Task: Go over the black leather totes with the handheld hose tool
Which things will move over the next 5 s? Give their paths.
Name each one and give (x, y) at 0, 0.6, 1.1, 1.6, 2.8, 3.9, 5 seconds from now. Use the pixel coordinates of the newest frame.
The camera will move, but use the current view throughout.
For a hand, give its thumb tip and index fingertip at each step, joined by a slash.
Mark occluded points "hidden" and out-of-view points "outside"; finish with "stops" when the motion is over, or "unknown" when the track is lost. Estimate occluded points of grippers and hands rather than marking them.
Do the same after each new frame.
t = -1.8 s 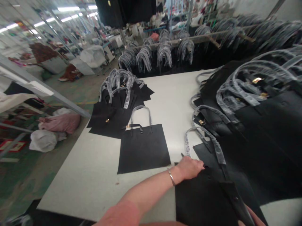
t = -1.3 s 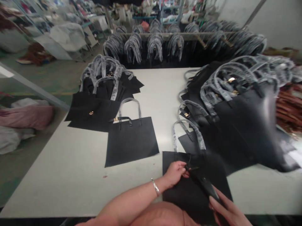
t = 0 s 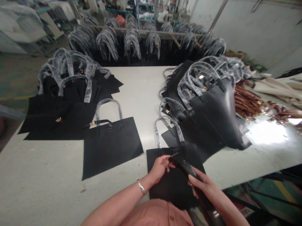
black handheld hose tool: (185, 167) (188, 167) (189, 169) (188, 170) (182, 164) (174, 170) (148, 160)
black leather tote with wrapped handle: (175, 178) (174, 178) (175, 177) (175, 177) (174, 178) (176, 178) (170, 172)
left hand: (171, 161)/(174, 159) (170, 161)/(174, 162) (170, 162)/(175, 166) (169, 162)/(173, 165) (155, 161)/(156, 152) (156, 165)/(161, 161) (144, 167)/(141, 160)
right hand: (189, 173)/(186, 164) (189, 173)/(186, 163) (191, 179)/(189, 168) (190, 179)/(189, 169) (182, 171)/(182, 161) (174, 176)/(174, 168) (148, 165)/(150, 158)

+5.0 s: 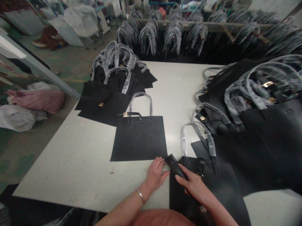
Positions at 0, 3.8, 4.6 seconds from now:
black handheld hose tool: (176, 168) hidden (196, 166)
black leather tote with wrapped handle: (205, 195) (172, 183) (170, 183)
left hand: (169, 173)/(167, 164) (179, 174)/(179, 166) (180, 175)/(182, 167)

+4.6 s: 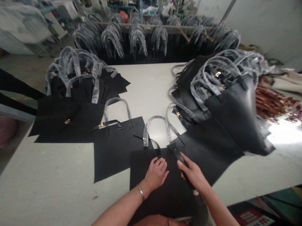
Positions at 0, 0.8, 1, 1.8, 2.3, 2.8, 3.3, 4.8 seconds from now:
black handheld hose tool: (179, 158) (179, 161) (183, 167) (162, 162) (154, 169) (151, 170) (162, 161) (178, 159)
black leather tote with wrapped handle: (160, 182) (160, 182) (160, 182) (160, 182) (160, 182) (164, 180) (156, 174) (156, 176)
black leather tote with wrapped handle: (117, 148) (117, 148) (117, 148) (117, 148) (117, 148) (117, 148) (118, 147) (143, 159)
left hand: (168, 171)/(169, 163) (163, 180)/(166, 171) (163, 181)/(166, 171) (165, 185)/(168, 176) (165, 187)/(167, 183) (160, 184)/(161, 184) (138, 121)/(140, 116) (153, 147)/(148, 143)
right hand: (180, 162)/(180, 154) (179, 166)/(180, 160) (182, 172)/(183, 163) (162, 166)/(164, 158) (154, 175)/(155, 165) (153, 179)/(153, 164) (164, 173)/(165, 158) (176, 169)/(179, 155)

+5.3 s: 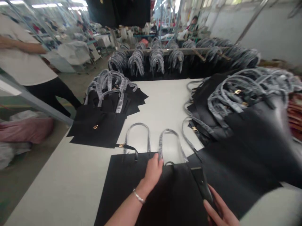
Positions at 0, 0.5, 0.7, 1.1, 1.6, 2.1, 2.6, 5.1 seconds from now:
black handheld hose tool: (203, 187) (216, 197) (215, 190) (204, 177) (193, 170) (219, 183) (222, 174) hidden
black leather tote with wrapped handle: (175, 195) (133, 172) (129, 170) stops
black leather tote with wrapped handle: (231, 176) (231, 176) (231, 176) (234, 178) (230, 178) (215, 201) (206, 196) (206, 196)
left hand: (163, 159)/(162, 159) (151, 148)/(151, 145) (186, 175)/(191, 175) (216, 210)/(219, 202) (216, 211)/(223, 204) (202, 197)/(203, 191) (199, 194)/(205, 187) unknown
right hand: (207, 201)/(208, 186) (219, 209)/(217, 194) (219, 201)/(217, 189) (207, 179)/(204, 172) (192, 173)/(190, 164) (222, 188)/(217, 180) (222, 174)/(218, 169) unknown

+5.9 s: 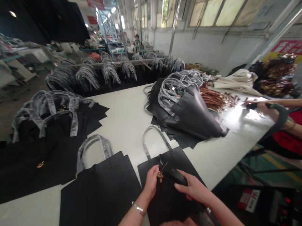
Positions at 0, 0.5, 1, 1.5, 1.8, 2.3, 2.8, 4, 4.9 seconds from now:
black handheld hose tool: (176, 176) (173, 165) (176, 171) (174, 174) (175, 173) (182, 175) (180, 173) (190, 160) (209, 179)
black leather tote with wrapped handle: (170, 185) (169, 182) (171, 185) (172, 186) (172, 186) (173, 186) (173, 187) (172, 185) (161, 177)
left hand: (160, 167)/(162, 167) (160, 165)/(162, 168) (162, 169)/(164, 170) (162, 168)/(164, 172) (164, 168)/(166, 172) (169, 173)/(167, 169) (167, 173)/(166, 167) (146, 168)/(143, 166) (137, 164)/(135, 163)
right hand: (176, 184)/(173, 171) (174, 174)/(174, 163) (175, 180)/(174, 167) (176, 182)/(173, 169) (175, 182)/(172, 168) (183, 184)/(182, 171) (179, 182)/(178, 169) (186, 165)/(188, 157) (206, 181)/(205, 182)

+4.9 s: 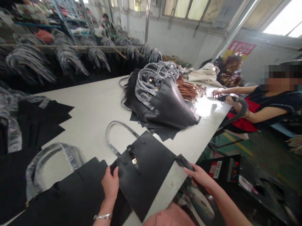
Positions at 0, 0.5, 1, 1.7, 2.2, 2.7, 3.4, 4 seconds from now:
black handheld hose tool: (186, 164) (185, 156) (184, 150) (186, 152) (187, 159) (187, 157) (170, 150) (167, 145)
black leather tote with wrapped handle: (144, 173) (143, 170) (142, 167) (143, 162) hidden hidden (146, 175) (146, 175)

